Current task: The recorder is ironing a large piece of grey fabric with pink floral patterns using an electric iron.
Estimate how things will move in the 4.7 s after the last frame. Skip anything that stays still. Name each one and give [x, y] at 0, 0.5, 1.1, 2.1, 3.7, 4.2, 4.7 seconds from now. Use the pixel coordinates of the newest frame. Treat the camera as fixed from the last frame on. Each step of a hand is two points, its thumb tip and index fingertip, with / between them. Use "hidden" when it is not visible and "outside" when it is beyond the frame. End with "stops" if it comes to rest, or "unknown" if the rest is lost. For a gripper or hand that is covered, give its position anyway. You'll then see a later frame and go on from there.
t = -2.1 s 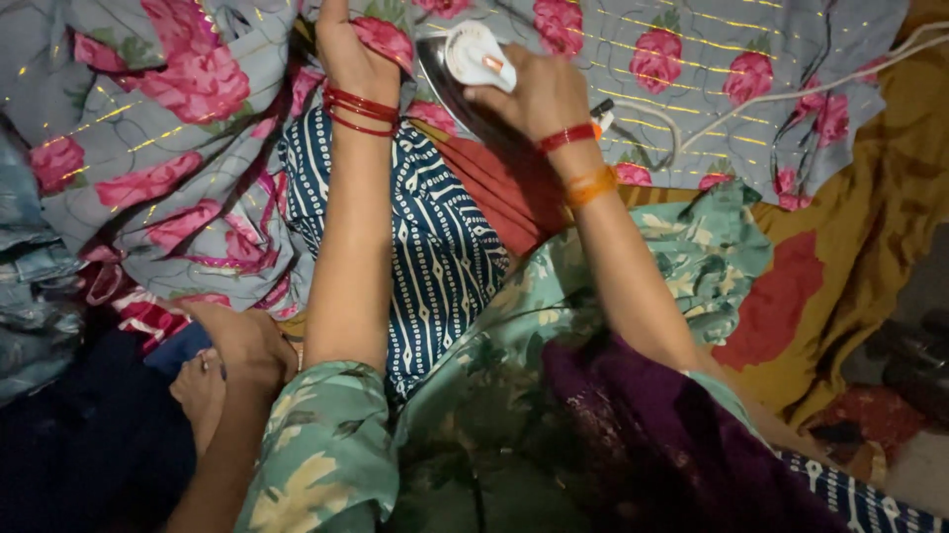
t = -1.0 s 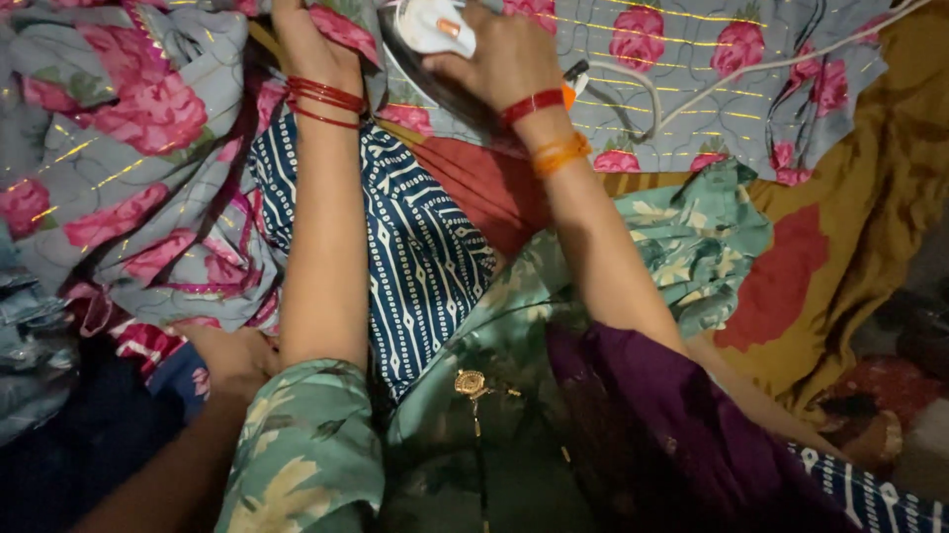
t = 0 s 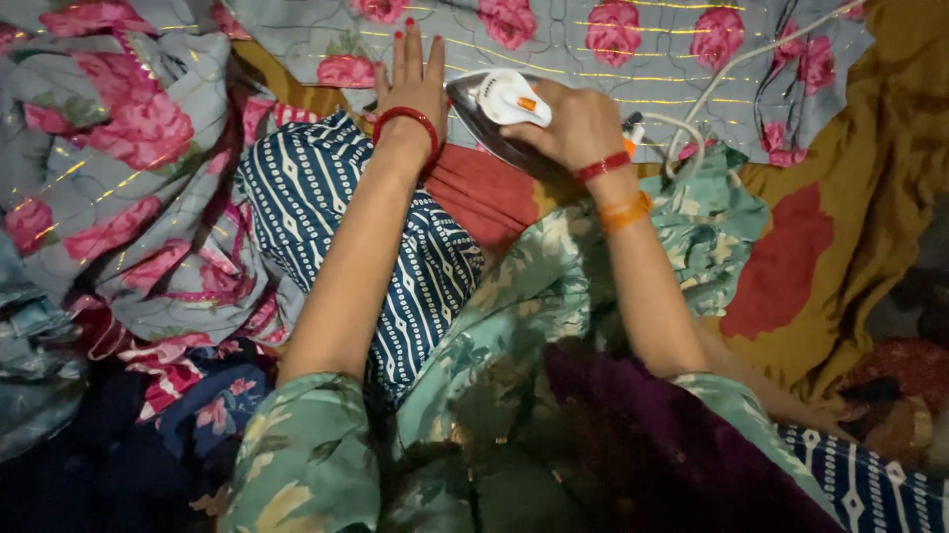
orange and white electric iron: [537, 126] [602, 66] [657, 47] hidden outside outside outside
left hand: [440, 101]/[436, 27] [454, 118]/[447, 33] [509, 95]/[529, 2] [482, 25]/outside outside outside outside
right hand: [502, 137]/[530, 98] [579, 54]/[622, 25] [651, 6]/[694, 13] unknown

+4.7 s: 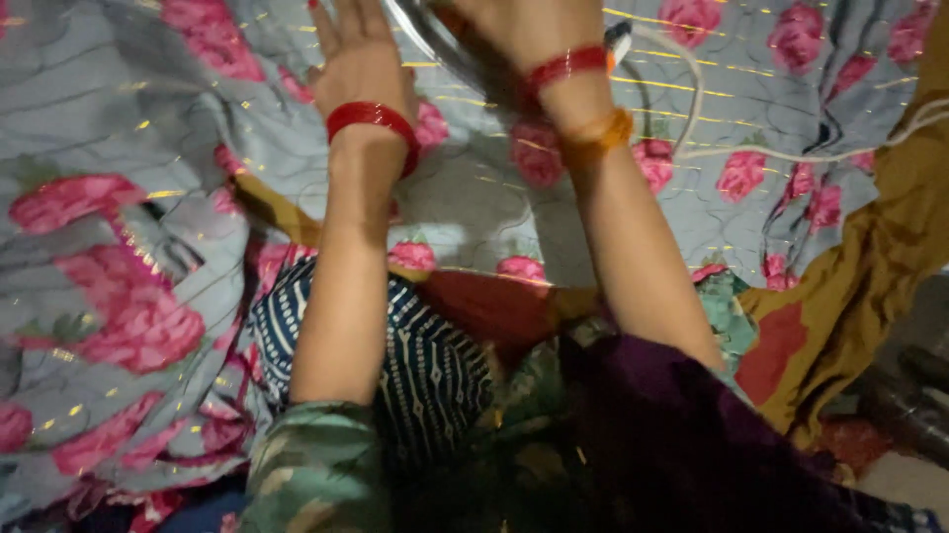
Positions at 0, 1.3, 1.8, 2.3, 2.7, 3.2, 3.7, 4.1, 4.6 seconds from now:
orange and white electric iron: [474, 33] hidden [685, 112] [676, 144] [670, 167] [666, 153] [662, 138] [624, 191] [632, 159]
left hand: [404, 70]/outside [489, 103]/[468, 7] [531, 137]/[541, 43] [539, 133]/[548, 46] [547, 151]/[554, 76] [557, 150]/[559, 70] [547, 151]/[554, 65] [543, 149]/[553, 63] [526, 143]/[538, 54]

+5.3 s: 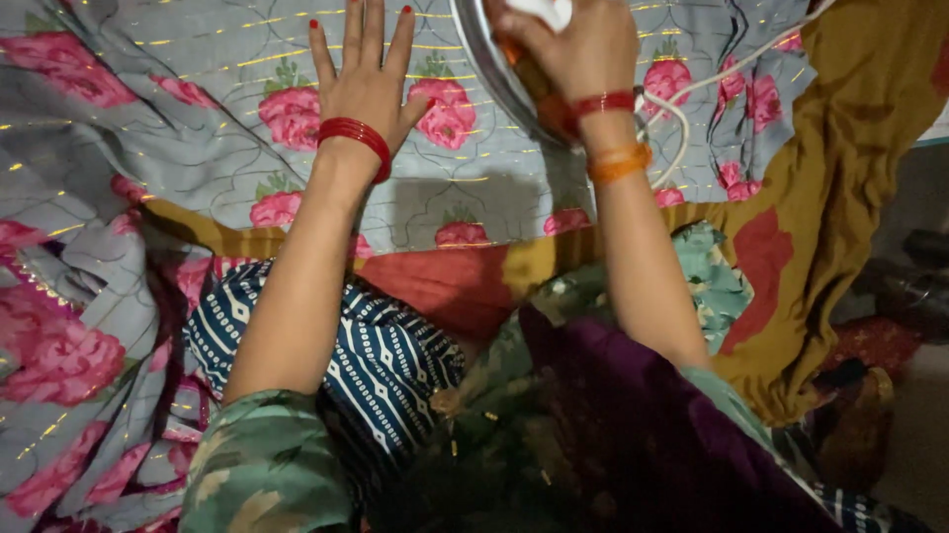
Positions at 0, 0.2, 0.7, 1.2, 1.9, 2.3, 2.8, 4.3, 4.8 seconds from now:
orange and white electric iron: [531, 52] [536, 56] [563, 186] [655, 166] [742, 33] [806, 67] [811, 61] [597, 23] outside
grey fabric with pink flowers: [286, 158] [286, 158] [286, 158] [286, 158] [286, 158] [286, 160] [307, 180] [262, 131] [262, 131]
left hand: [425, 102]/[404, 10] [426, 112]/[405, 21] [437, 154]/[419, 81] [467, 179]/[443, 109] [395, 116]/[387, 72] [394, 121]/[395, 108] [587, 100]/[591, 35] unknown
right hand: [507, 27]/outside [511, 28]/[557, 10] [556, 196]/[557, 160] [682, 148]/[684, 143] [766, 35]/[797, 13] [787, 90]/[795, 89] [793, 92]/[806, 94] outside outside

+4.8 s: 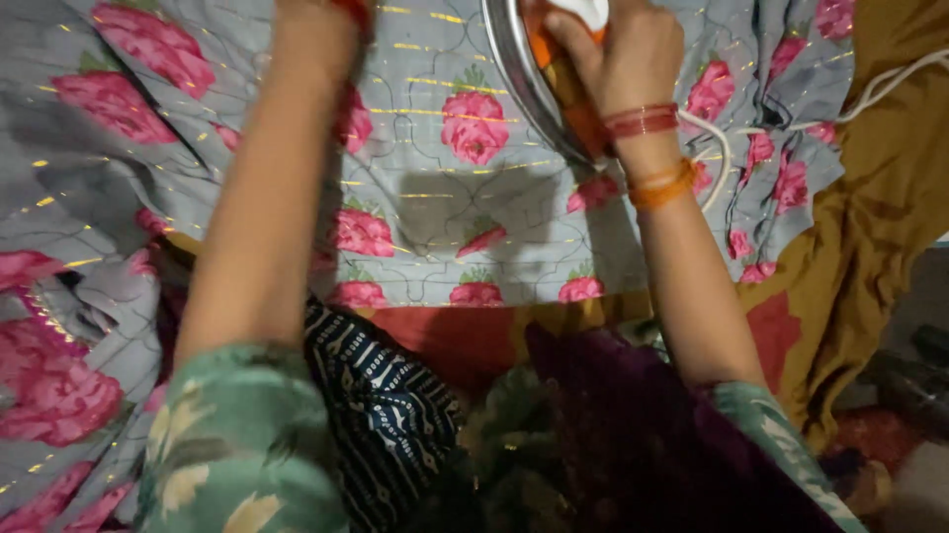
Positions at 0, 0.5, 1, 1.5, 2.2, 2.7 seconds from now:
orange and white electric iron: [560, 62] [531, 51] [521, 28] [505, 14] [507, 105] [455, 18]
right hand: [556, 27]/[607, 19] [513, 31]/[562, 0] outside outside [493, 94]/[547, 77] [440, 2]/outside

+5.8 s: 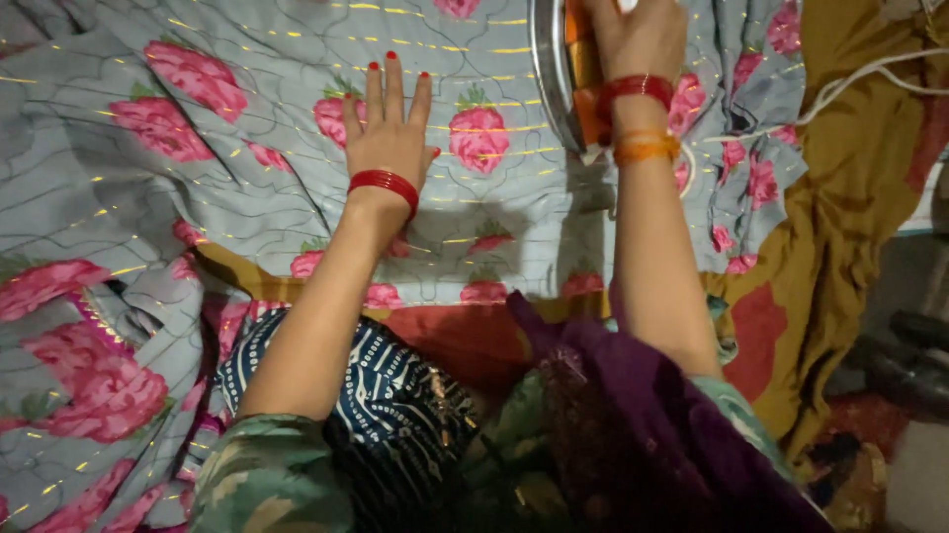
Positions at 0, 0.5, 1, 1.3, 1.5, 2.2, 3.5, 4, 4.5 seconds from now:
orange and white electric iron: hidden [609, 61] [596, 86] [578, 86] [573, 49] [533, 78] [476, 38] [515, 113] hidden

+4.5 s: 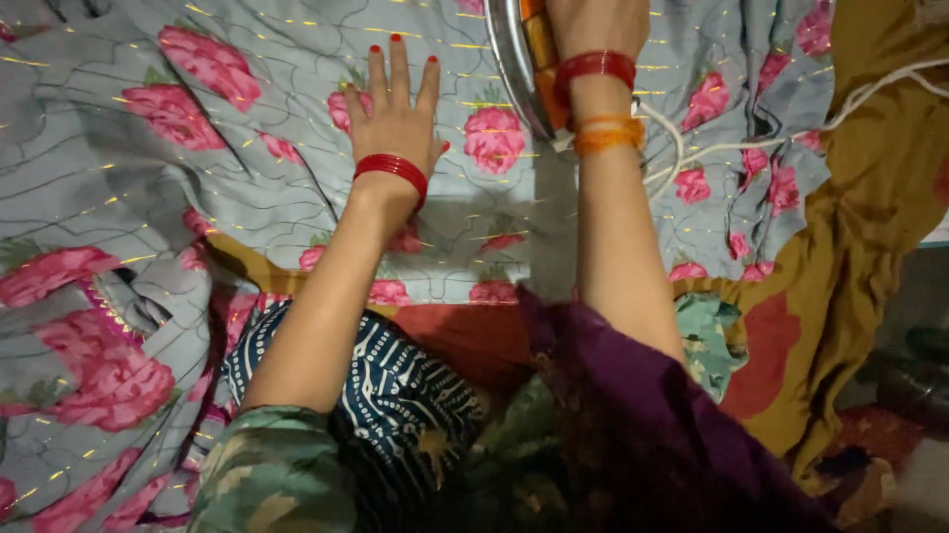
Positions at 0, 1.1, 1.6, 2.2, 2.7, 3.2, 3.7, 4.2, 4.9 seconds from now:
orange and white electric iron: hidden [597, 76] [589, 172] [618, 196] [631, 146] [634, 137] [570, 132] [586, 62] [553, 76]

